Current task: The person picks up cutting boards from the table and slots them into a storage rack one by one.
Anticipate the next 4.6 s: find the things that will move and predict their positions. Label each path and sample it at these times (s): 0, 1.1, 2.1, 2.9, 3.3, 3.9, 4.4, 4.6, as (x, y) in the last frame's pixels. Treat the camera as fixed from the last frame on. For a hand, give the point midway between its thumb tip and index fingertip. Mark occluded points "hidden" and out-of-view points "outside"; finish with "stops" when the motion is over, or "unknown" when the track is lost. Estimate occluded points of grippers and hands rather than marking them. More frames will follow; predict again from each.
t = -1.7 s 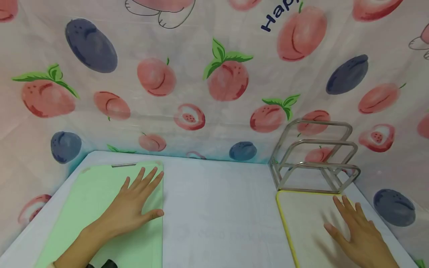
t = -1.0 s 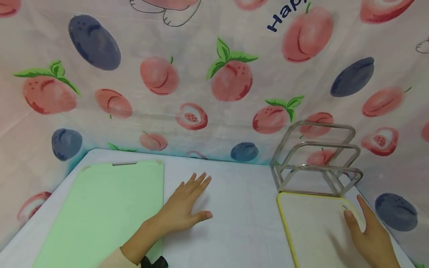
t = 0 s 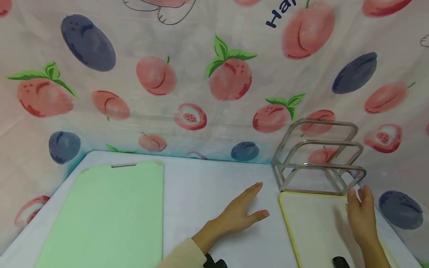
left hand: (266, 196) (294, 196) (292, 192) stops
right hand: (361, 188) (358, 184) (356, 182) stops

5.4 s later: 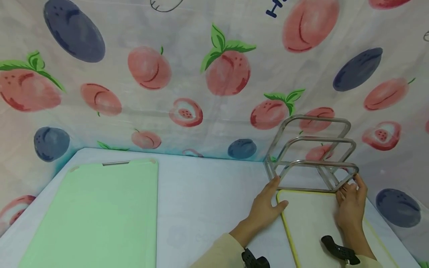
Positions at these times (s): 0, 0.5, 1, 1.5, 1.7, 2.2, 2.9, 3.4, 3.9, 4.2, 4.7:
metal wire storage rack: (311, 153) (310, 154) (310, 154) (309, 154) (308, 154) (307, 153) (306, 154) (305, 154) stops
left hand: (283, 187) (283, 187) (282, 188) (281, 187) (280, 186) (279, 185) (277, 185) (275, 184) (273, 183) stops

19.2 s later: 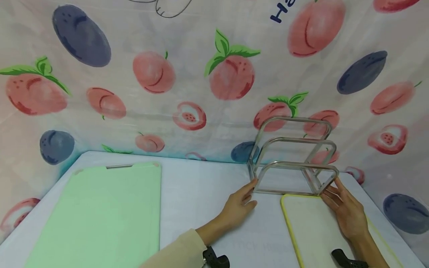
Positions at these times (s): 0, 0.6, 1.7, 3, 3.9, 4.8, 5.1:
left hand: (258, 190) (256, 190) (253, 187) (251, 187) (250, 187) stops

